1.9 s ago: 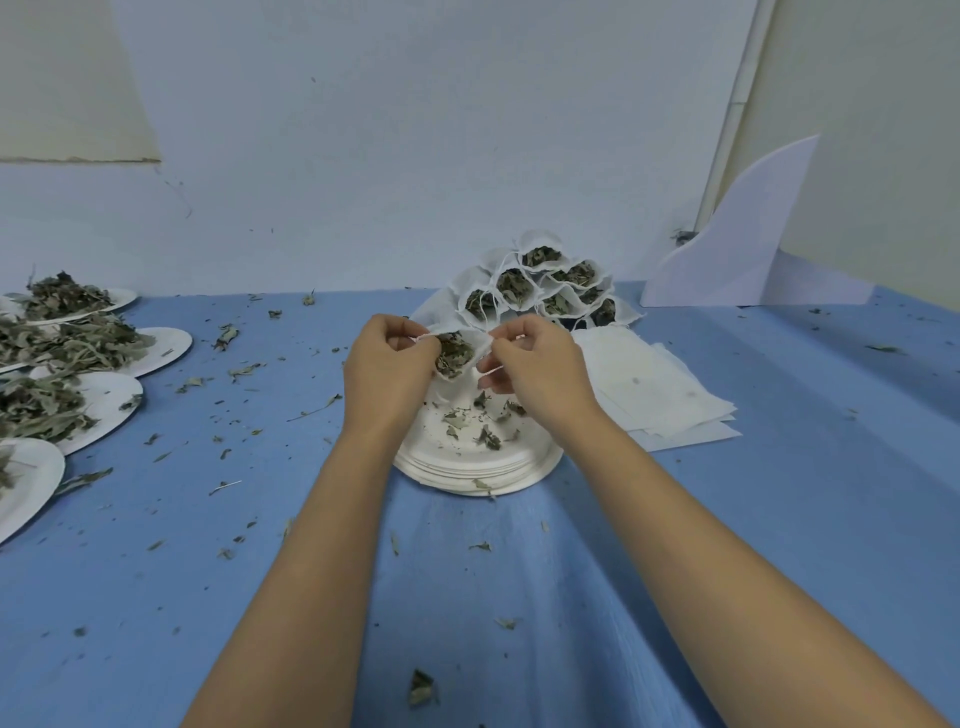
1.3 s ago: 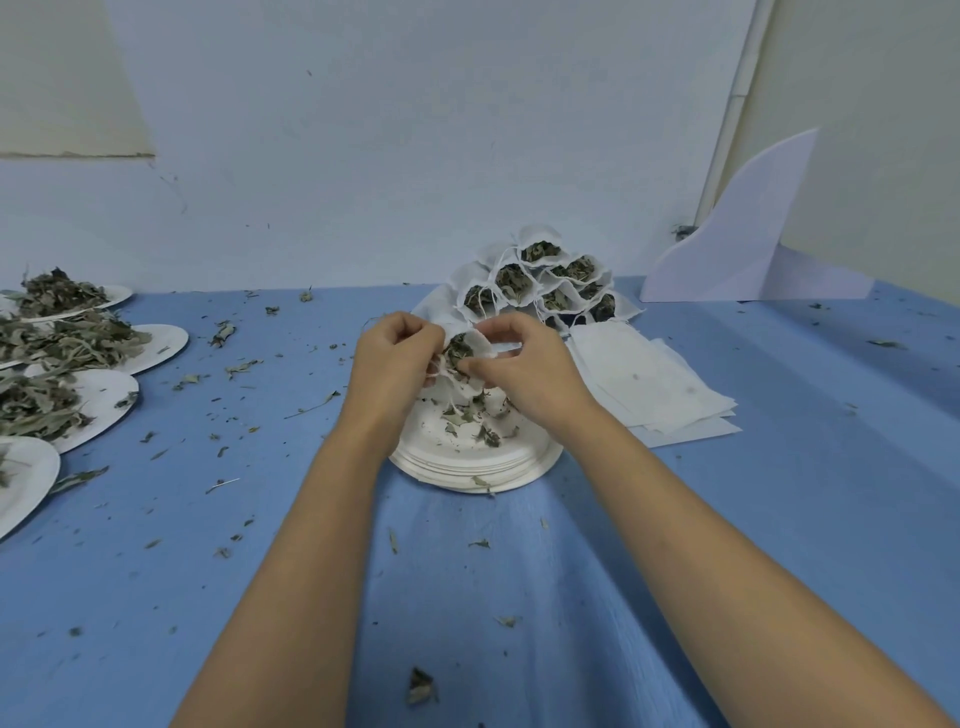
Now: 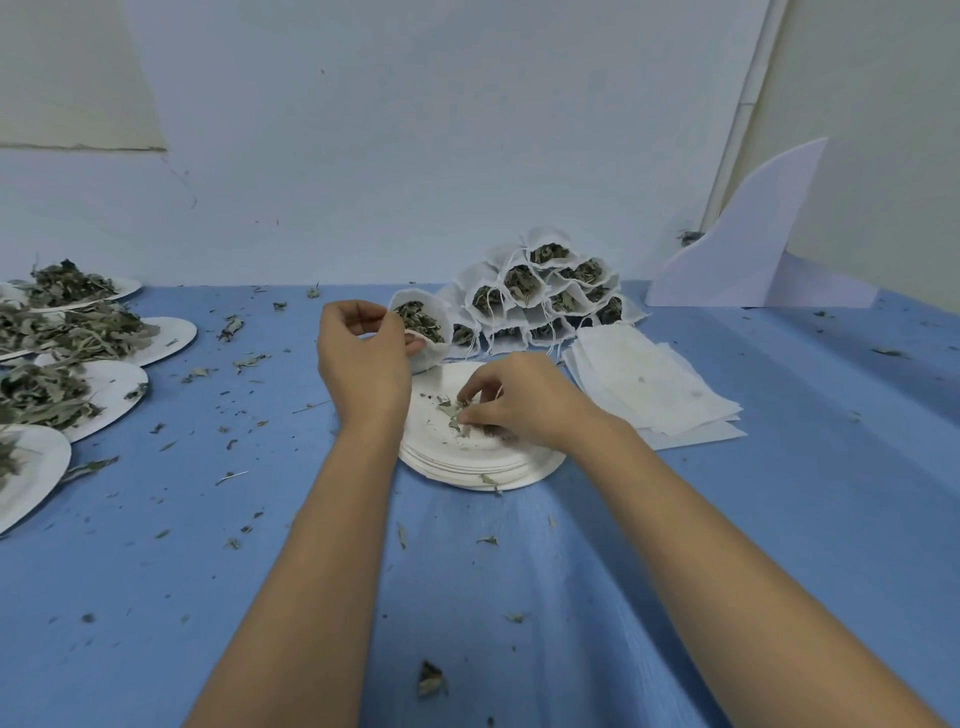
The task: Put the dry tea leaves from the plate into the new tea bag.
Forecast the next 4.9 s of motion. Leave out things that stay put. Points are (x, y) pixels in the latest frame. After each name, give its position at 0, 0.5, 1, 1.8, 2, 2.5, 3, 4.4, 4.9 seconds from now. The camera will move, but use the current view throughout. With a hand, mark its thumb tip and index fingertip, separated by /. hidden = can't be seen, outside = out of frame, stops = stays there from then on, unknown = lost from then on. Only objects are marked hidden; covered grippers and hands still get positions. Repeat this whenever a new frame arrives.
white drawstring tea bag: (418, 326) (410, 327) (405, 329) (402, 329) (402, 329) (403, 331) (408, 332) (422, 335) (437, 342)
pinch of dry tea leaf bits: (458, 414) (456, 407) (449, 404) (445, 407) (441, 410) (436, 414) (452, 405) hidden hidden
left hand: (386, 318)/(379, 310) (379, 322)/(372, 312) (377, 326)/(366, 317) (374, 327)/(365, 319) (371, 328)/(363, 320) (372, 330)/(363, 322) (376, 333)/(367, 325) (398, 329)/(391, 320) (444, 339)/(447, 333)
right hand: (453, 416)/(458, 398) (466, 424)/(465, 385) (447, 378)/(441, 353) (466, 385)/(451, 383) (445, 401)/(437, 383) (446, 420)/(452, 435) (457, 411)/(428, 361) (456, 330)/(451, 329) (462, 343)/(466, 366)

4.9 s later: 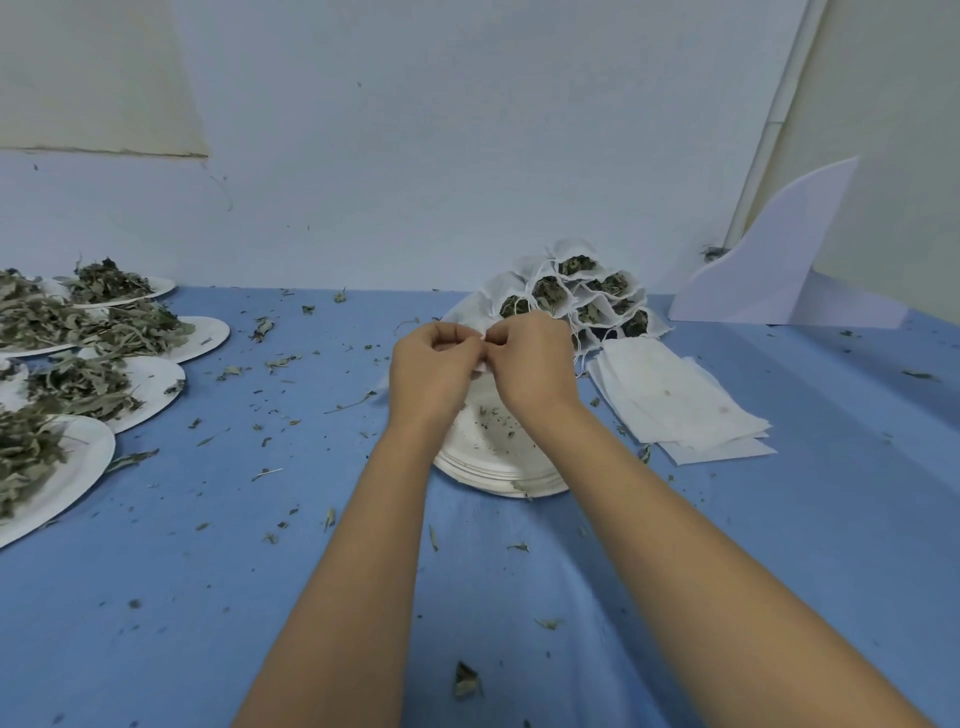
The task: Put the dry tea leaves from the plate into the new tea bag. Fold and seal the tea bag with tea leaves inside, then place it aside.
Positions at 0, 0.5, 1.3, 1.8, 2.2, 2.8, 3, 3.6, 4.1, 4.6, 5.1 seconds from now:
white drawstring tea bag: (474, 348) (466, 350) (458, 346) (451, 333) (500, 266) (528, 253) (533, 250) (540, 255) stops
white drawstring tea bag: (675, 393) (675, 393) (675, 393) (675, 393) (675, 393) (675, 393) (675, 393) (681, 369) (668, 375) (637, 368) (575, 337)
left hand: (477, 347)/(481, 340) (480, 354)/(487, 348) (468, 356)/(440, 331) (450, 335)/(435, 314) (478, 274)/(499, 243) (517, 278)/(515, 270) (505, 280)/(508, 266) (531, 328)/(558, 316) (534, 358)/(563, 351) (529, 336)/(548, 332) (523, 338)/(535, 365)
right hand: (494, 351)/(500, 373) (480, 291)/(463, 342) (477, 333)/(474, 344) (468, 337)/(464, 322) (534, 277)/(503, 238) (534, 270)/(512, 267) (537, 263)/(517, 237) (612, 372)/(628, 381) (645, 393)/(654, 415) (650, 350)/(644, 342) (610, 345)/(597, 332)

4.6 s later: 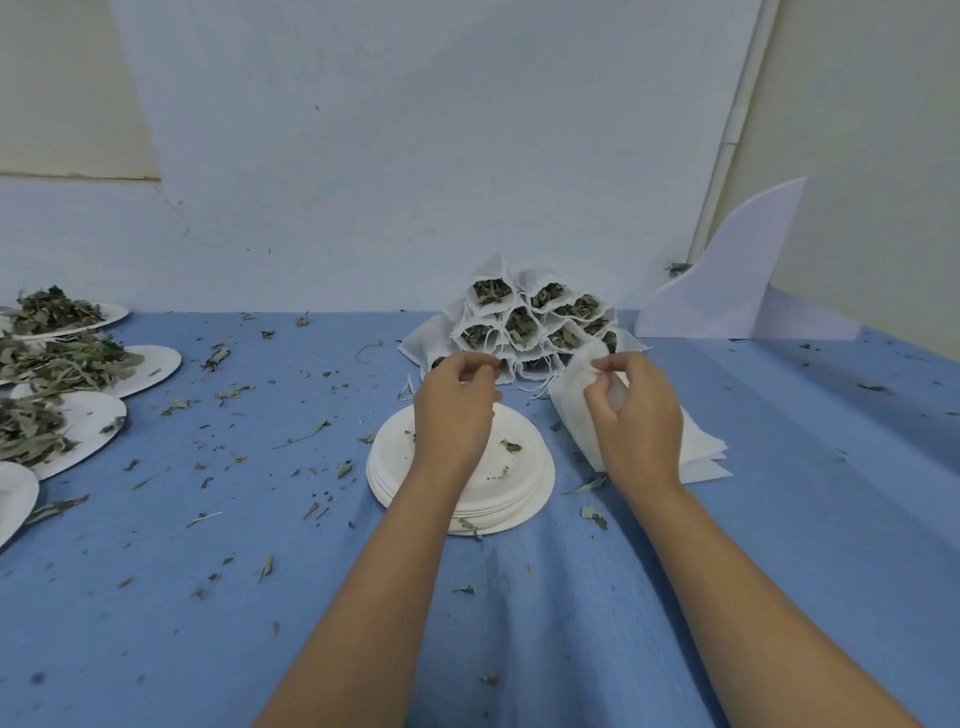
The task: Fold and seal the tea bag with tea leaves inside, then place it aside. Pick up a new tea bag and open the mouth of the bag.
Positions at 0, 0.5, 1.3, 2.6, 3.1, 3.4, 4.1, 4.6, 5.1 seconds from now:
white drawstring tea bag: (593, 393) (526, 365) (482, 315) (519, 365) (485, 384) (507, 363) (403, 357) (135, 306) (51, 286)
heap of dry tea leaves: (81, 363) (81, 363) (81, 363) (81, 363) (81, 363) (81, 363) (81, 363) (81, 363) (104, 365)
left hand: (481, 364)/(500, 360) (476, 366)/(488, 393) (521, 343)/(496, 309) (507, 347)/(522, 345) (433, 331)/(440, 303) (525, 360)/(496, 345) (386, 322)/(396, 337) (98, 244)/(119, 255) (6, 225)/(26, 233)
right hand: (604, 375)/(598, 366) (560, 374)/(548, 360) (525, 323)/(522, 323) (509, 384)/(515, 332) (498, 416)/(502, 358) (494, 405)/(504, 353) (394, 395)/(407, 335) (227, 326)/(206, 330) (145, 360)/(130, 372)

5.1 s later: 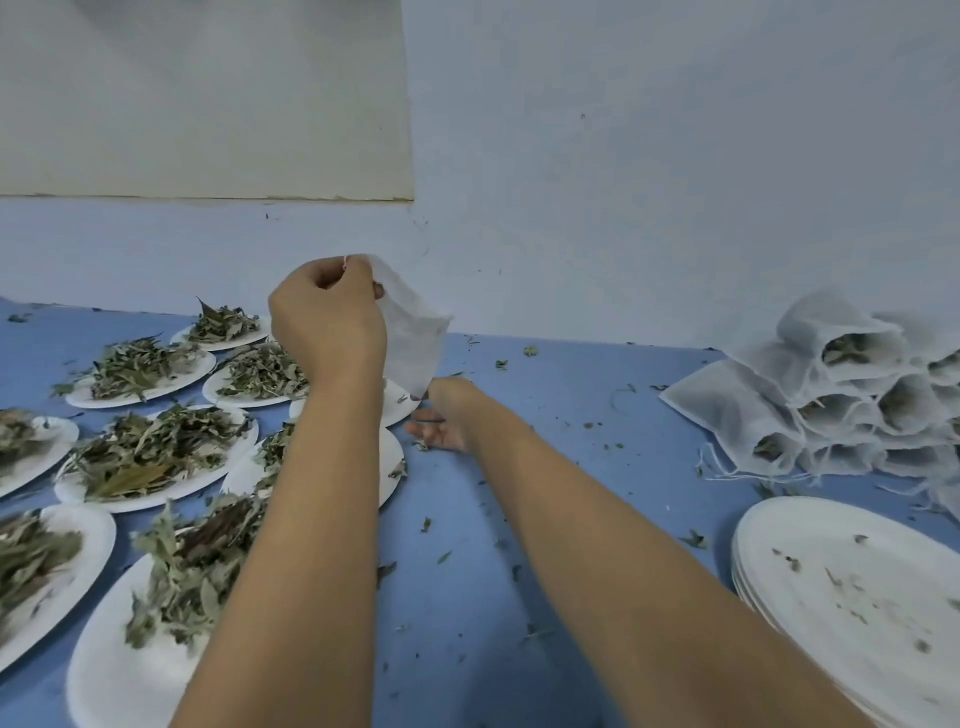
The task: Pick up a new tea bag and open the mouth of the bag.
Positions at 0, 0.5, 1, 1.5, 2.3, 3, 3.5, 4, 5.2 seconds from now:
white drawstring tea bag: (408, 330) (412, 335) (429, 343) (489, 321) (411, 315) (330, 304) (343, 310) (356, 315) (466, 315)
small white paper plate: (387, 402) (393, 395) (410, 406) (558, 416) stops
heap of dry tea leaves: (368, 391) (385, 392) (403, 394) (530, 412) (539, 404) (553, 408) stops
left hand: (352, 257)/(373, 266) (357, 273)/(378, 280) (366, 290)/(387, 297) (427, 250)/(443, 252) (344, 271)/(356, 274) (259, 281)/(267, 282) unknown
right hand: (417, 394)/(404, 405) (435, 393)/(419, 382) (485, 399)/(472, 395) (636, 421)/(636, 419) (522, 391)/(524, 381) (390, 389)/(402, 374) unknown

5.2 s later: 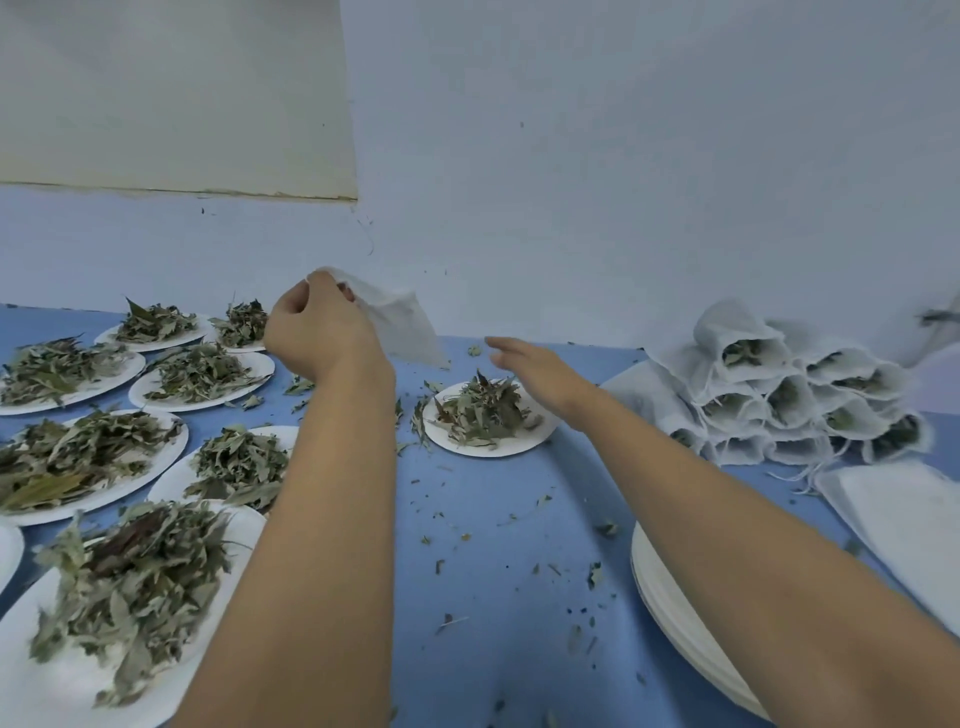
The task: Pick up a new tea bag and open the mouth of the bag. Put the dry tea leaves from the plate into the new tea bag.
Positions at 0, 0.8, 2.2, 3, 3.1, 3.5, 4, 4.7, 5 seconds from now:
white drawstring tea bag: (393, 321) (403, 348) (662, 475) (705, 510) (712, 504) (739, 502) (713, 490) (777, 477) (778, 490)
small white paper plate: (489, 417) (498, 418) (773, 598) stops
heap of dry tea leaves: (485, 408) (497, 412) outside stops
left hand: (320, 281)/(334, 278) (336, 313)/(344, 308) (589, 425)/(588, 420) (666, 453)/(658, 461) (702, 453)/(688, 462) (730, 457)/(752, 456) (665, 450)/(670, 432) (814, 483)/(809, 434) (784, 443)/(794, 444)
right hand: (490, 352)/(481, 339) (555, 434)/(554, 430) (790, 588)/(738, 450) (740, 506)/(731, 502) (719, 498)/(704, 486) (723, 512)/(750, 473) (713, 512)/(739, 477) (745, 498)/(747, 470) (742, 494)/(734, 437)

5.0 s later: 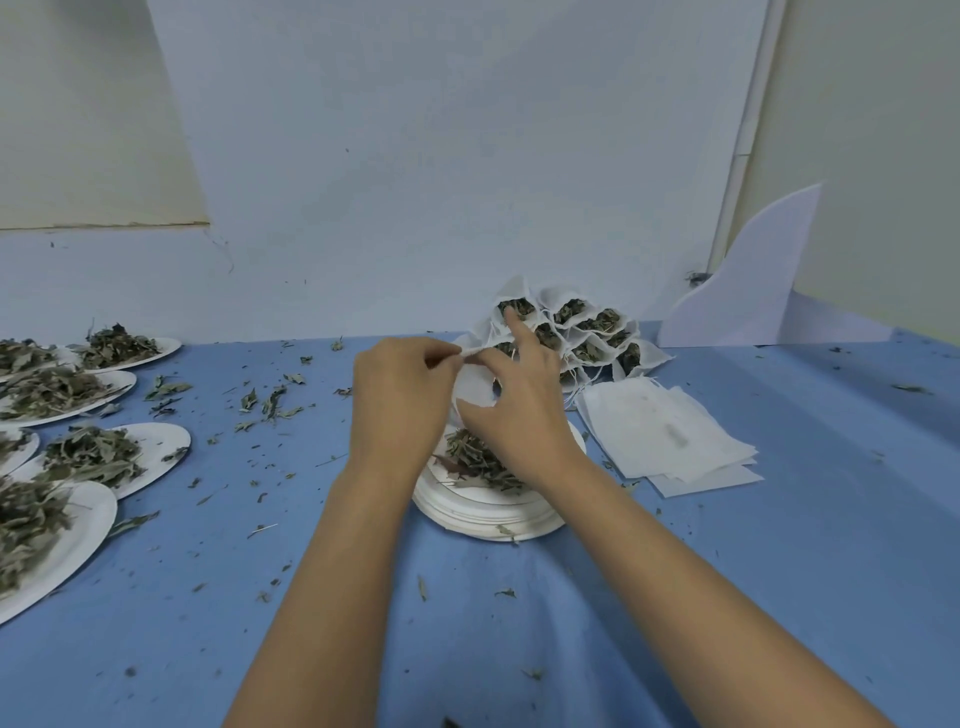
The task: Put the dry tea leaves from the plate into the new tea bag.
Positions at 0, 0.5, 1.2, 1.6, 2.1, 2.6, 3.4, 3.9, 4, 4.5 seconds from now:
white drawstring tea bag: (471, 386) (450, 377) (427, 371) (431, 379) (433, 385) (431, 387) (422, 379) (402, 387) (392, 383) (426, 372)
heap of dry tea leaves: (482, 458) (482, 458) (472, 451) (469, 443) (462, 439) (470, 440) (476, 431) (480, 444) (480, 443) (484, 433)
left hand: (452, 349)/(466, 351) (422, 353)/(433, 363) (396, 345)/(407, 354) (400, 354)/(406, 360) (401, 358)/(408, 365) (398, 362)/(405, 369) (412, 390)/(407, 388) (392, 390)/(385, 392) (388, 388)/(382, 388) (439, 384)/(441, 383)
right hand: (456, 395)/(455, 359) (505, 360)/(487, 352) (446, 466)/(452, 446) (477, 432)/(461, 428) (463, 440)/(461, 393) (471, 444)/(488, 420) (497, 422)/(485, 412) (485, 437)/(483, 414) (484, 434)/(479, 415) (497, 417)/(484, 408)

